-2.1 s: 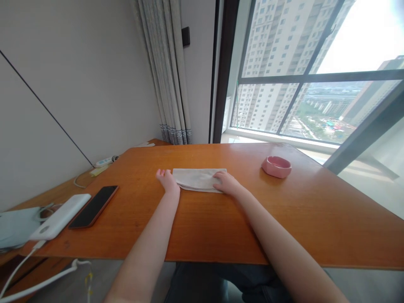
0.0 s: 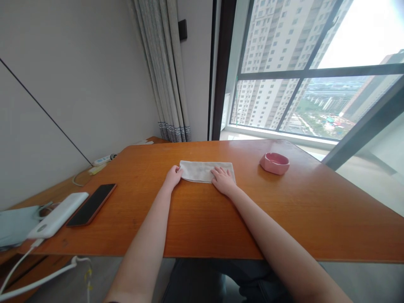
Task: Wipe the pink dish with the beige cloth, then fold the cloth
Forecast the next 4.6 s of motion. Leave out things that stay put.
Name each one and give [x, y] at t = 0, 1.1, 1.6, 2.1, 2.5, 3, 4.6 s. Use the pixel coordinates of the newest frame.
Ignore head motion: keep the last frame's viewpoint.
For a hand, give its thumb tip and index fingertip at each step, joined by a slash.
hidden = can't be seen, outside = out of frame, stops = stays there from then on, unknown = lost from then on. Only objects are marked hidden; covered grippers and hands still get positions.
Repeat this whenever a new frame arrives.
beige cloth: [205, 172] [202, 179] [199, 179] [196, 180] [199, 181] [201, 181] [292, 187]
left hand: [181, 170]/[180, 172] [194, 174]/[190, 168] [180, 177]/[174, 176] [189, 163]/[186, 155] [211, 184]/[214, 179] [218, 184]/[217, 176] [201, 181]/[197, 173]
right hand: [214, 178]/[211, 171] [209, 176]/[216, 168] [211, 175]/[220, 168] [202, 175]/[203, 167] [213, 180]/[212, 177] [218, 174]/[216, 180] [293, 188]/[284, 180]

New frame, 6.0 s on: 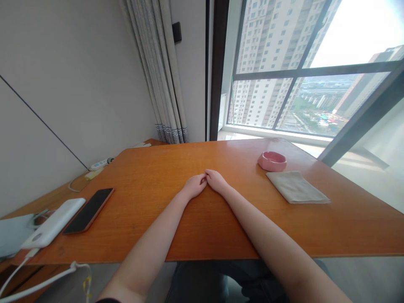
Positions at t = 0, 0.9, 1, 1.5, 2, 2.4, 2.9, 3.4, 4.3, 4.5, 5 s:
beige cloth: [295, 187] [295, 187] [295, 187] [295, 187] [295, 187] [295, 187] [295, 187] [304, 188] [147, 196] [130, 200] [126, 203]
pink dish: [272, 161] [261, 154] [237, 153] [201, 170] [150, 166] [131, 176] [135, 174] stops
left hand: [207, 181]/[209, 182] [206, 180]/[209, 180] [203, 176]/[205, 167] [205, 183]/[203, 179] [161, 175]/[154, 172] [142, 183]/[136, 178] [146, 178]/[138, 175] [200, 198]/[201, 199] [137, 189]/[137, 187] [116, 198]/[114, 195] [187, 178]/[187, 180]
right hand: [208, 176]/[203, 178] [254, 160]/[255, 160] [234, 161]/[235, 162] [201, 180]/[202, 179] [210, 172]/[215, 156] [209, 174]/[209, 162] [208, 176]/[206, 166] [265, 170]/[267, 171] [209, 178]/[206, 178] [211, 177]/[207, 176] [210, 171]/[207, 170]

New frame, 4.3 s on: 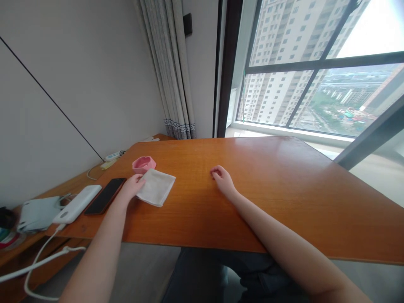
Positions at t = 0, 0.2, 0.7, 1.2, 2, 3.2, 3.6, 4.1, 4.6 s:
beige cloth: [155, 187] [139, 190] stops
pink dish: [144, 165] [144, 165] [144, 165] [144, 165] [144, 165] [146, 165] [199, 164] [211, 170] [211, 171]
left hand: [146, 180]/[146, 179] [127, 187]/[125, 184] [193, 172]/[193, 175] [212, 169]/[213, 171] [213, 171]/[212, 173] [156, 169]/[152, 168] [204, 174]/[200, 172] [216, 182]/[212, 179] [141, 175]/[140, 171]
right hand: [214, 173]/[211, 173] [215, 172]/[212, 171] [216, 167]/[212, 165] [214, 167]/[213, 169] [214, 170]/[212, 172] [215, 171]/[210, 169] [219, 159]/[214, 158] [220, 163]/[216, 162] [220, 163]/[216, 162]

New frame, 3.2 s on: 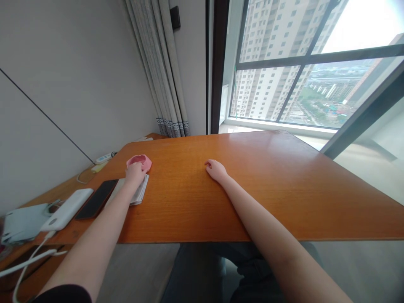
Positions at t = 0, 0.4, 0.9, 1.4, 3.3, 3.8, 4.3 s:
beige cloth: [134, 191] [134, 191] [134, 191] [134, 191] [207, 160] [204, 159] [202, 163]
pink dish: [139, 164] [193, 161] [205, 166] [205, 167] hidden [198, 160] [195, 160]
left hand: [149, 168]/[146, 167] [198, 170]/[194, 169] [211, 178]/[207, 175] [135, 175]/[133, 170] unknown
right hand: [209, 167]/[205, 165] [213, 155]/[208, 154] [214, 159]/[210, 157] [214, 159]/[210, 158] [206, 168]/[203, 168] [195, 168]/[196, 166] [198, 175]/[196, 172]

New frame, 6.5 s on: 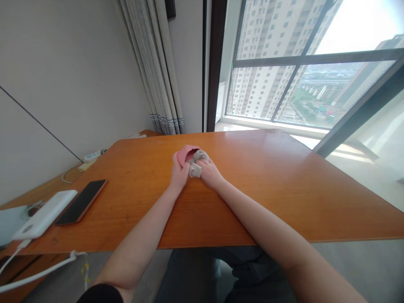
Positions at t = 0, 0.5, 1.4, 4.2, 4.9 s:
beige cloth: [198, 163] [198, 168] [197, 167] [218, 152] [205, 160]
pink dish: [189, 157] [190, 161] [188, 159] [195, 167] [193, 163]
left hand: [188, 163]/[184, 154] [189, 165]/[187, 155] [189, 163]/[184, 156] [188, 161]/[190, 164] [197, 162]/[189, 158]
right hand: [196, 169]/[195, 171] [196, 171]/[195, 173] [196, 170]/[193, 172] [212, 163]/[207, 156] [201, 165]/[206, 154]

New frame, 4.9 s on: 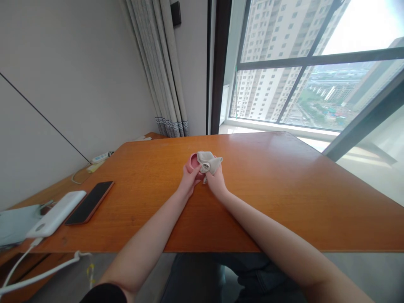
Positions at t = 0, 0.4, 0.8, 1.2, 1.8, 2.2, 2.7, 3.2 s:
pink dish: [197, 166] [204, 173] [195, 163] [204, 178] [205, 180] [196, 170] [205, 174] [195, 160]
left hand: [201, 165]/[194, 160] [195, 159]/[207, 162] [196, 159]/[195, 151] [200, 163]/[205, 164] [198, 163]/[203, 162] [189, 159]/[193, 158] [200, 164]/[205, 162] [191, 158]/[194, 149]
right hand: [205, 168]/[210, 156] [211, 167]/[208, 161] [203, 167]/[206, 156] [207, 167]/[205, 161] [208, 168]/[205, 164] [205, 168]/[201, 159] [211, 164]/[209, 164] [201, 170]/[200, 156]

